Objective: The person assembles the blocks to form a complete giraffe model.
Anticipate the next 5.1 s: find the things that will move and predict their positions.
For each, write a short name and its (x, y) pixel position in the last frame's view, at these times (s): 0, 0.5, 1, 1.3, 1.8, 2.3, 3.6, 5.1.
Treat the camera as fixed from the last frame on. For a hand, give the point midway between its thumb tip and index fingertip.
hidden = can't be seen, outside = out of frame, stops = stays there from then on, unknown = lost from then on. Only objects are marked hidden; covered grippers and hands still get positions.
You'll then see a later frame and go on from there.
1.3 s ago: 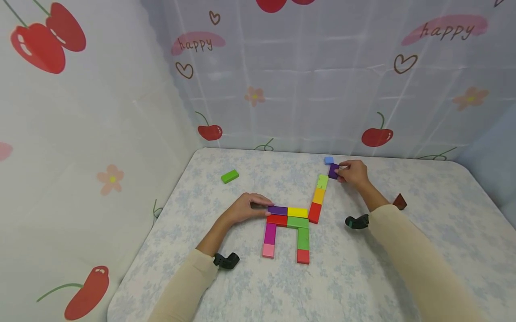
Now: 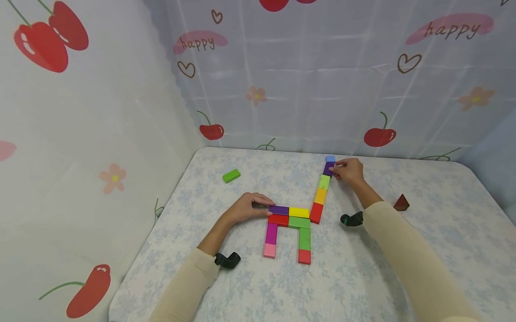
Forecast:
right hand: (335, 166) (336, 165) (337, 157) (337, 159) (336, 160) (336, 160) (353, 155) (411, 204)

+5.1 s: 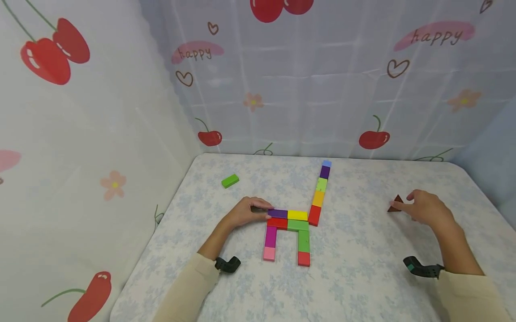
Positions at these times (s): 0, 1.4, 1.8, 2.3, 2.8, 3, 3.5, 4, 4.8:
brown triangular block: (396, 204) (381, 194) (364, 182) (353, 176) (350, 176) (349, 176) (344, 170) (342, 166) (338, 166)
right hand: (405, 204) (387, 196) (369, 182) (358, 177) (356, 176) (354, 177) (350, 170) (348, 169) (345, 168)

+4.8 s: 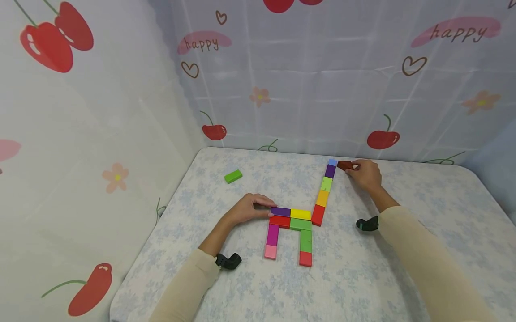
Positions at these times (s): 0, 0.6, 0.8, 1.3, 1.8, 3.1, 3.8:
right hand: (352, 168) (351, 167) (352, 167) (353, 172) (353, 172) (350, 185) (330, 208)

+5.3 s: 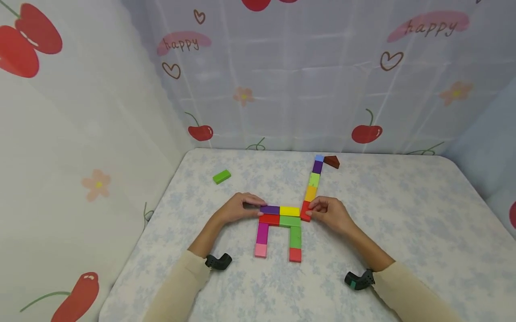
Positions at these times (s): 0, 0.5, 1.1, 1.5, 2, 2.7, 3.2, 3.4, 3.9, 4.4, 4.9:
lime green rectangular block: (222, 176) (222, 176) (222, 176) (224, 176) (232, 188) (237, 195) (239, 199) (239, 200) (239, 200) (241, 205) (243, 207)
left hand: (266, 210) (261, 203) (225, 173) (227, 177) (233, 188) (239, 197) (239, 201) (238, 201) (239, 202) (240, 205) (242, 209)

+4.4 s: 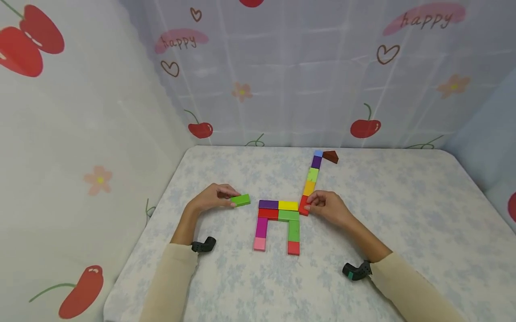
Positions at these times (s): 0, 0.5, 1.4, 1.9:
lime green rectangular block: (240, 200) (242, 202) (247, 206) (249, 206)
left hand: (239, 201) (242, 205) (246, 208) (248, 209)

